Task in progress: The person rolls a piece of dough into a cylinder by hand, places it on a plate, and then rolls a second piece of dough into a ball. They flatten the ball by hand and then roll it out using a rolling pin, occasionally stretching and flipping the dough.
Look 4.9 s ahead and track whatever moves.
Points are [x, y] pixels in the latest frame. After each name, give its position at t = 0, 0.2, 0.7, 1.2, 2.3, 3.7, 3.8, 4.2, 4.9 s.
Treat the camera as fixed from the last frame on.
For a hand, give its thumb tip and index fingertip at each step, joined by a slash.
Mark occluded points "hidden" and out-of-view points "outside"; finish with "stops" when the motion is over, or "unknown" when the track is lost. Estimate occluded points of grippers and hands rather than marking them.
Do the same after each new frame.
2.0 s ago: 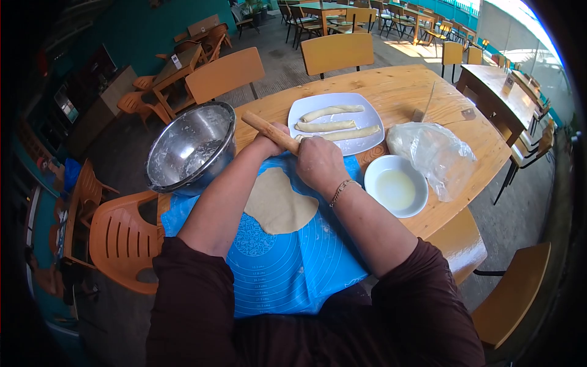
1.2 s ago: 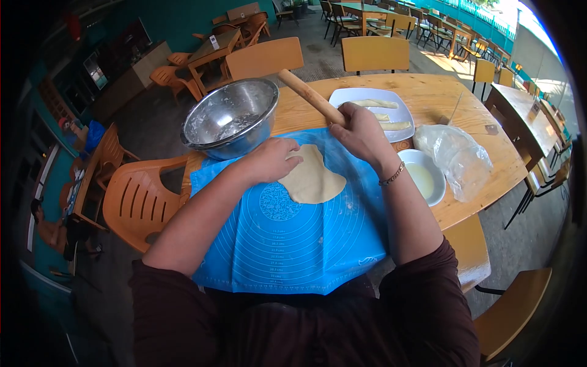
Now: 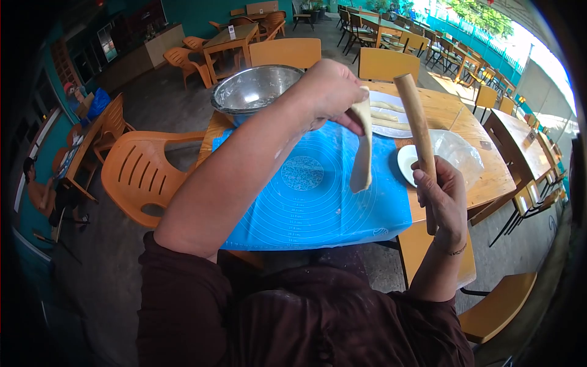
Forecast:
wooden rolling pin: [423, 147] [425, 150] [341, 167] [310, 169] [300, 198] [299, 166] [299, 170] [300, 174] [294, 207]
flattened dough sheet: [363, 147] [367, 127] [301, 192] stops
left hand: [374, 92]/[366, 97] [352, 73]/[343, 72] [268, 168]/[260, 155] unknown
right hand: [416, 170]/[413, 167] [416, 174]/[413, 172] [355, 183]/[359, 173] [333, 137]/[336, 142] [321, 189]/[342, 161] [330, 154]/[337, 143] [328, 146]/[344, 137] [333, 162]/[345, 146] [333, 220]/[345, 193]

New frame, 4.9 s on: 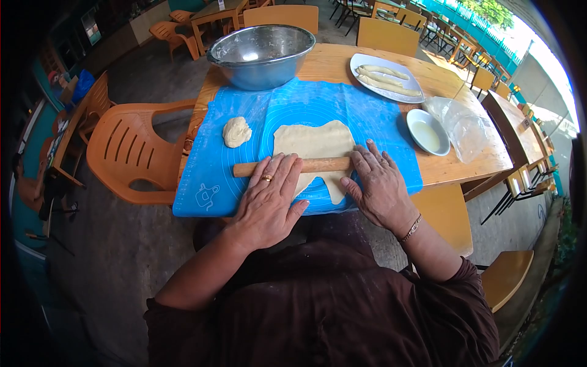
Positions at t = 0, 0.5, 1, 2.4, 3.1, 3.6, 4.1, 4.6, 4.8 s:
wooden rolling pin: [303, 166] [304, 170] [303, 127] [306, 134] [306, 134] [315, 144] [309, 130] [303, 119] [305, 126]
left hand: [307, 200]/[296, 159] [299, 165]/[291, 130] [299, 107]/[289, 94] [308, 125]/[290, 106] [311, 122]/[292, 99] [313, 190]/[301, 147] [315, 139]/[297, 109] [314, 102]/[298, 81] [314, 118]/[298, 97]
right hand: [345, 180]/[357, 151] [332, 170]/[344, 135] [319, 109]/[335, 85] [320, 122]/[339, 98] [317, 121]/[335, 95] [332, 188]/[340, 141] [319, 134]/[334, 102] [317, 95]/[335, 70] [317, 117]/[333, 91]

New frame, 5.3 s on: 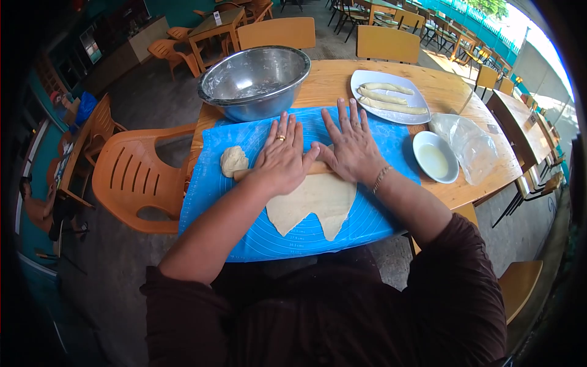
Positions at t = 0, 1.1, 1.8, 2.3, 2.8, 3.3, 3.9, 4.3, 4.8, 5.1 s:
wooden rolling pin: [301, 169] [299, 185] [345, 200] [380, 147] stops
flattened dough sheet: [312, 195] [312, 195] [312, 195] [323, 190] [319, 187] [311, 216] [294, 288] [309, 254] [310, 170] [313, 172]
left hand: [315, 148]/[298, 121] [316, 187]/[299, 155] [281, 107]/[292, 113] [344, 158]/[331, 143] [339, 151]/[329, 148] [308, 205]/[306, 200] [229, 248]/[220, 234] [253, 234]/[243, 220] [272, 131]/[251, 115] [309, 174]/[307, 147]
right hand: [316, 145]/[329, 110] [316, 172]/[328, 138] [384, 220]/[377, 203] [400, 176]/[394, 158] [382, 172]/[393, 148] [328, 228]/[328, 217] [337, 231]/[327, 234] [388, 194]/[378, 197] [327, 110]/[329, 107] [322, 166]/[321, 150]

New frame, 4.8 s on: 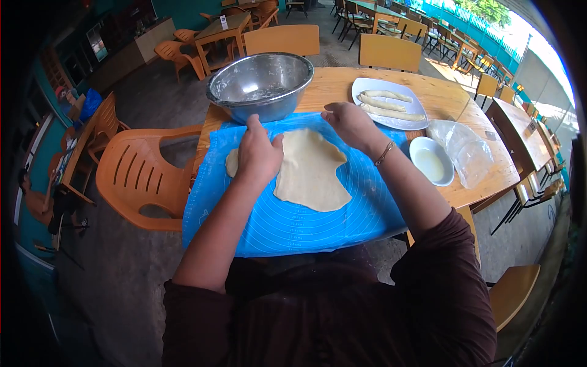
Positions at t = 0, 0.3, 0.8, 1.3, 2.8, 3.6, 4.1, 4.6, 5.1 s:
wooden rolling pin: [376, 151] [376, 151] [370, 143] [344, 160] [327, 177] [321, 151] [328, 163] [316, 171] [308, 193]
flattened dough sheet: [310, 171] [313, 172] [308, 184] stops
left hand: [275, 133]/[256, 117] [309, 175]/[308, 150] [286, 182]/[273, 181] [282, 183]/[268, 175] [326, 230]/[312, 188] [280, 149]/[290, 136] [310, 139]/[303, 140] [329, 150]/[312, 132] [315, 193]/[298, 170]
right hand: [327, 114]/[330, 112] [322, 167]/[321, 152] [371, 155]/[375, 143] [350, 167]/[343, 155] [347, 187]/[356, 154] [348, 157]/[346, 152] [338, 130]/[347, 135] [319, 158]/[329, 136] [311, 189]/[325, 153]

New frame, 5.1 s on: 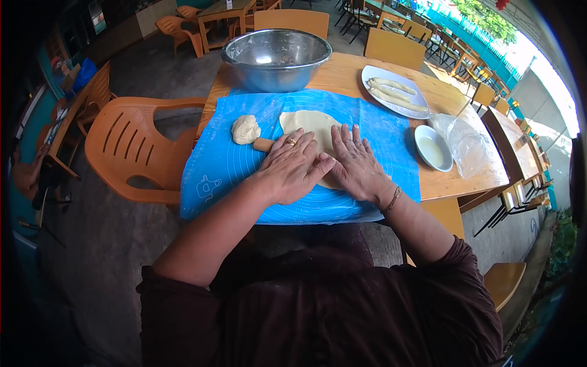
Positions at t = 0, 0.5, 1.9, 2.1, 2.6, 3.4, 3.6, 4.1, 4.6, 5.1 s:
wooden rolling pin: [321, 162] [314, 181] [300, 149] [303, 149] [322, 163] [330, 165] [339, 174] [336, 196] [333, 187] [366, 151]
left hand: [332, 161]/[310, 140] [307, 213]/[304, 172] [301, 169]/[285, 141] [308, 165]/[283, 133] [336, 210]/[319, 163] [337, 173]/[318, 133] [349, 190]/[331, 148] [357, 227]/[355, 182] [325, 194]/[345, 178] [350, 138]/[351, 112]
right hand: [325, 158]/[338, 127] [314, 205]/[332, 155] [313, 126]/[314, 119] [317, 128]/[320, 118] [351, 164]/[355, 138] [330, 136]/[342, 109] [346, 152]/[357, 124] [368, 195]/[381, 160] [372, 201]/[377, 187] [381, 167]/[388, 170]

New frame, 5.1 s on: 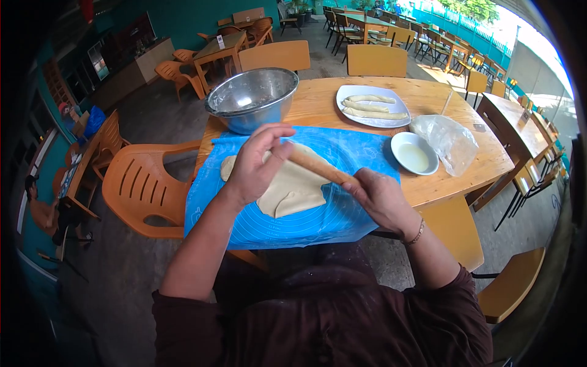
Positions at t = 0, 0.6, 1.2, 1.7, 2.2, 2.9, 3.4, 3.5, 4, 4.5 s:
wooden rolling pin: [330, 172] [327, 165] [305, 174] [295, 174] [316, 165] [295, 184] [310, 173] stops
flattened dough sheet: [293, 183] [293, 187] [290, 200] stops
steel mixing bowl: [252, 99] [252, 99] [252, 99] [252, 99] [252, 99] [252, 99] [252, 99] [252, 99] [251, 97] [259, 80]
left hand: [302, 165]/[304, 140] [318, 240]/[311, 213] [281, 143]/[282, 138] [285, 201]/[274, 178] [298, 215]/[288, 188] [232, 155]/[229, 155] [234, 147]/[229, 137] [235, 147]/[229, 136] [230, 136]/[227, 137] [218, 123]/[217, 122]
right hand: [347, 184]/[359, 186] [351, 180]/[363, 188] [315, 191]/[327, 185] [276, 179]/[280, 148] [313, 175]/[317, 151] [291, 197]/[296, 173] [294, 164]/[295, 146] [285, 138]/[286, 114] [272, 116]/[276, 103] [284, 99]/[294, 84]

